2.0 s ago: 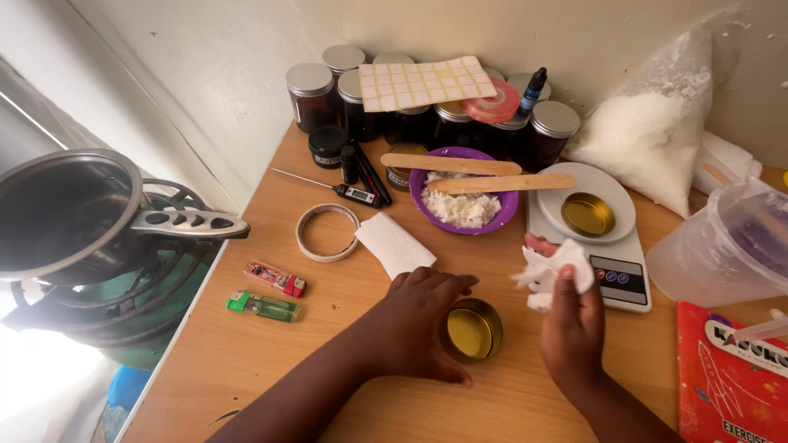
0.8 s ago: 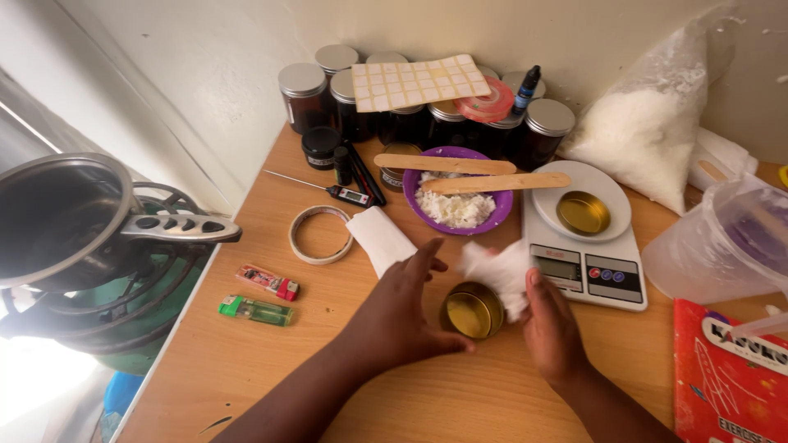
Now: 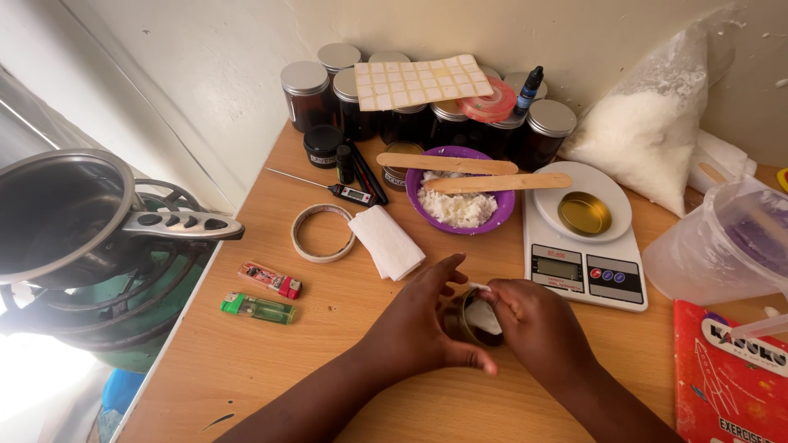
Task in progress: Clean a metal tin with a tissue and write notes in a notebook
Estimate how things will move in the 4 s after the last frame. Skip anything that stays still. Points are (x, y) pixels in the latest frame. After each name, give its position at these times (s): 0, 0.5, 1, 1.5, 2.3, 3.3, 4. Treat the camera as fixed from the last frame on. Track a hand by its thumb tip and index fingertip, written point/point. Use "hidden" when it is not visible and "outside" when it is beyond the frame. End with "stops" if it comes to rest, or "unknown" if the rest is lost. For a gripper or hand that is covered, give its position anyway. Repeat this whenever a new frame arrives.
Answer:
small gold metal tin: (477, 319) (468, 334) (456, 325) (437, 288) (440, 292) (439, 292) (462, 303)
crumpled white tissue: (484, 314) (472, 299) (494, 295) (512, 257) (467, 279) (427, 314) (478, 301)
left hand: (489, 374)/(462, 254) (445, 264)/(465, 284) (434, 266)/(458, 287) (413, 239)/(441, 252) (429, 241)/(445, 242) (416, 247)/(444, 250) (444, 264)/(444, 262)
right hand: (486, 298)/(484, 297) (485, 307)/(478, 293) (512, 286)/(497, 282) (516, 271)/(512, 260) (456, 321)/(449, 294) (459, 347)/(441, 313) (425, 354)/(451, 291)

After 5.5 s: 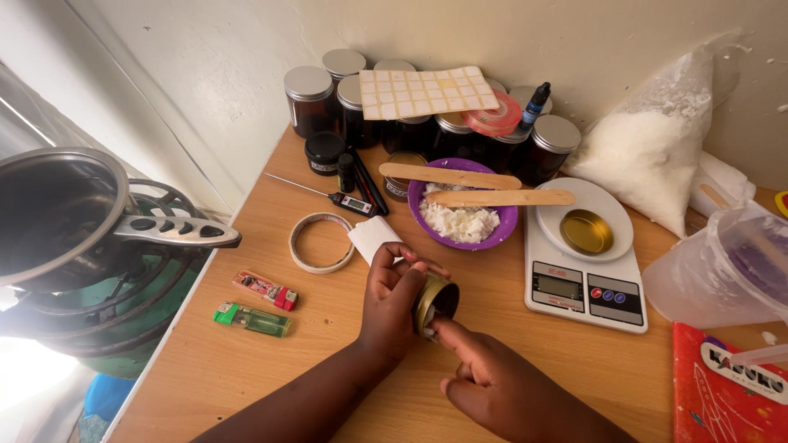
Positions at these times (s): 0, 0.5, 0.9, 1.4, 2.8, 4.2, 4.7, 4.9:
small gold metal tin: (436, 305) (430, 302) (432, 305) (445, 315) (436, 293) (440, 310) (434, 297) (432, 287)
crumpled white tissue: (430, 320) (442, 305) (434, 294) (457, 295) (442, 323) (459, 290) (436, 324) (433, 332)
left hand: (421, 265)/(414, 261) (423, 272)/(413, 265) (419, 259)/(417, 262) (435, 270)/(431, 273) (438, 276)/(425, 256) (429, 270)/(417, 265) (415, 261)/(403, 251) (422, 263)/(408, 249)
right hand: (443, 383)/(415, 334) (482, 370)/(423, 297) (464, 371)/(423, 319) (470, 362)/(444, 308) (464, 339)/(439, 307) (466, 354)/(447, 321) (439, 349)/(415, 344) (430, 348)/(431, 332)

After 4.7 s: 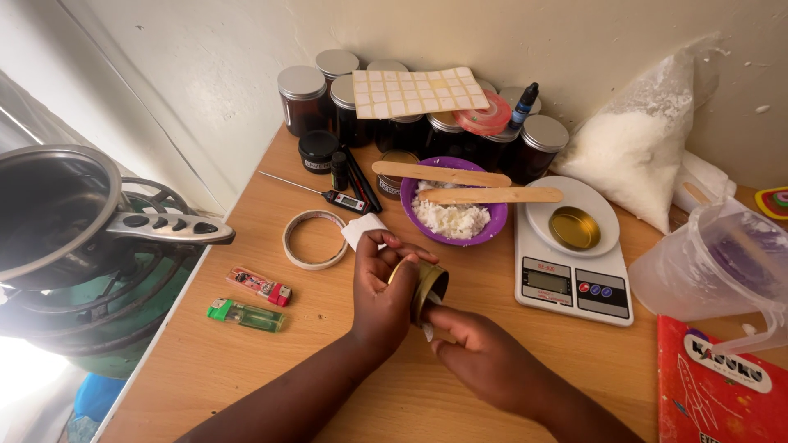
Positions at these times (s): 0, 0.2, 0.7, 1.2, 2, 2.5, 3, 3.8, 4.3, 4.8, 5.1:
small gold metal tin: (428, 293) (428, 282) (405, 268) (464, 354) (465, 373) (468, 291) (472, 275) stops
crumpled white tissue: (430, 320) (427, 328) (450, 291) (485, 273) (521, 246) (509, 258) (489, 278) (461, 260) (463, 283) (475, 293) (464, 292)
left hand: (410, 258)/(397, 248) (416, 259)/(403, 245) (378, 234)/(376, 236) (453, 302)/(442, 286) (457, 412)/(488, 367) (481, 315)/(458, 269) (470, 297)/(464, 292) (463, 285)/(470, 276) (457, 285)/(461, 275) (467, 302)/(467, 264) (469, 300)/(465, 295)
right hand: (433, 344)/(410, 340) (424, 343)/(425, 327) (471, 318)/(468, 292) (509, 290)/(512, 280) (536, 260)/(537, 254) (525, 270)/(525, 257) (508, 294)/(508, 269) (493, 324)/(464, 275) (490, 306)/(489, 261) (478, 305)/(487, 301) (484, 304)/(480, 290)

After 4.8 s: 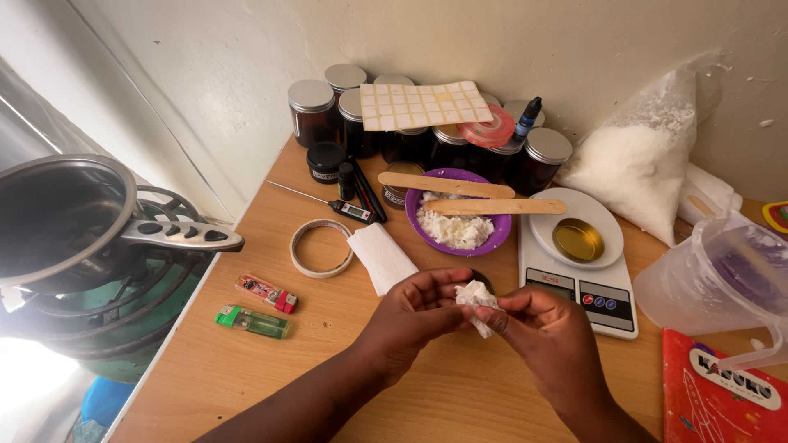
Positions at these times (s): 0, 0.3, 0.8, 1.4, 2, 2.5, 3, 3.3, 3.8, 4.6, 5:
small gold metal tin: (478, 281) (478, 281) (478, 281) (478, 281) (478, 281) (456, 294) (372, 296) (141, 222) (45, 236) (73, 217) (39, 225)
crumpled white tissue: (477, 303) (466, 301) (458, 302) (461, 297) (307, 179) (285, 217) stops
left hand: (469, 311)/(469, 274) (471, 309)/(467, 305) (478, 317)/(474, 312) (472, 307)/(461, 300) (278, 197)/(293, 198) (353, 239)/(341, 237) (388, 314)/(402, 325) (88, 241)/(168, 242) outside (43, 225)/(58, 225) (269, 222)/(259, 172)
right hand: (480, 315)/(489, 310) (485, 314)/(482, 300) (473, 321)/(480, 308) (485, 312)/(485, 305) (497, 296)/(484, 275) (475, 320)/(471, 315) (427, 318)/(422, 301) (416, 322)/(405, 296) (420, 310)/(407, 292) (417, 322)/(403, 306) (445, 312)/(440, 289)

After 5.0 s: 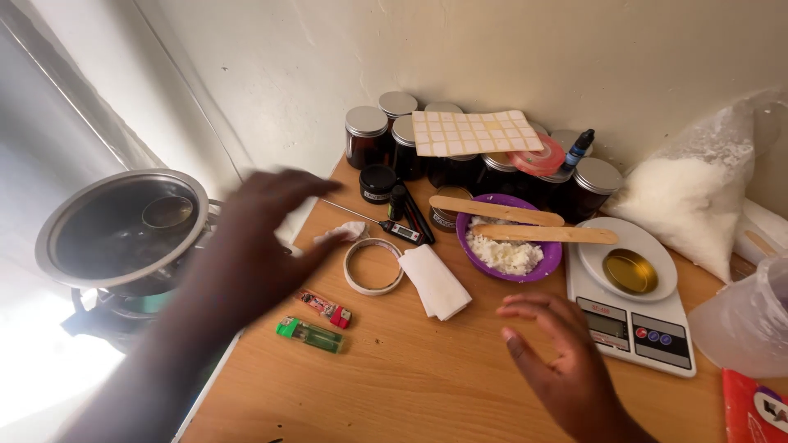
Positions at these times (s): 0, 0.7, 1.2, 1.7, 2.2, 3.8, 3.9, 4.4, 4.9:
long white tissue strip: (435, 282) (436, 270) (513, 351) (503, 349) (519, 349) (514, 378) (514, 378) (492, 379) (382, 375)
left hand: (353, 239)/(344, 193) (427, 292)/(422, 305) (485, 305)/(484, 318) (486, 343)/(488, 328) (473, 332)/(474, 325) (442, 296)/(442, 284) (492, 343)/(480, 310) (515, 329)/(485, 330) (500, 300)/(457, 320)
right hand: (506, 335)/(501, 311) (534, 333)/(528, 323) (529, 344)/(518, 334) (528, 350)/(530, 339) (556, 333)/(558, 338) (719, 368)/(703, 360) (632, 362)/(621, 364) (516, 338)/(511, 344) (565, 334)/(556, 347)

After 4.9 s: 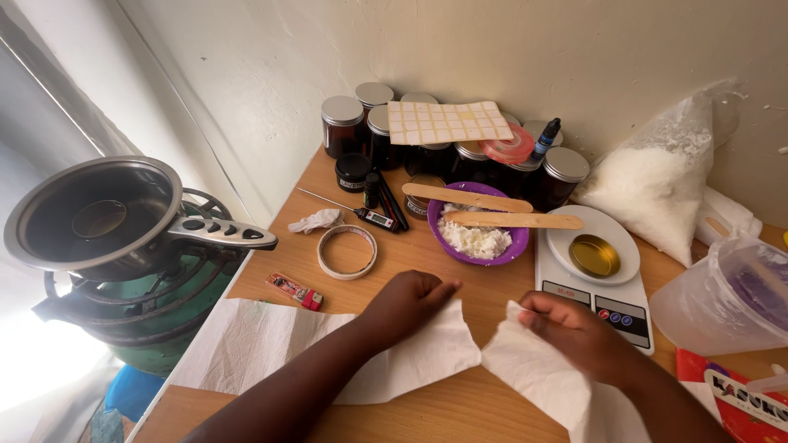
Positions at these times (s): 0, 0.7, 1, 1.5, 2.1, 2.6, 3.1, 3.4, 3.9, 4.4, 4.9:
long white tissue strip: (339, 354) (326, 353) (326, 353) (326, 353) (326, 353) (326, 353) (326, 353) (326, 353) (326, 353) (338, 397) (399, 408)
torn-off white tissue piece: (560, 381) (539, 299) (458, 296) (451, 295) (494, 301) (488, 323) (483, 287) (481, 296) (652, 237) (645, 268) (645, 268)
left hand: (461, 285)/(419, 305) (509, 361)/(512, 322) (452, 274)/(470, 274) (436, 253)/(471, 275) (471, 298)/(462, 295) (458, 287)/(455, 278) (432, 255)/(440, 262) (456, 291)/(447, 268) (382, 343)/(382, 313) (372, 354)/(380, 357) (450, 343)/(449, 324)
right hand: (523, 317)/(516, 331) (630, 246)/(618, 198) (539, 308)/(522, 314) (500, 277)/(479, 261) (524, 248)/(516, 258) (540, 246)/(512, 264) (515, 297)/(489, 284) (512, 304)/(479, 290) (638, 250)/(652, 270) (535, 308)/(570, 342) (482, 341)/(470, 343)

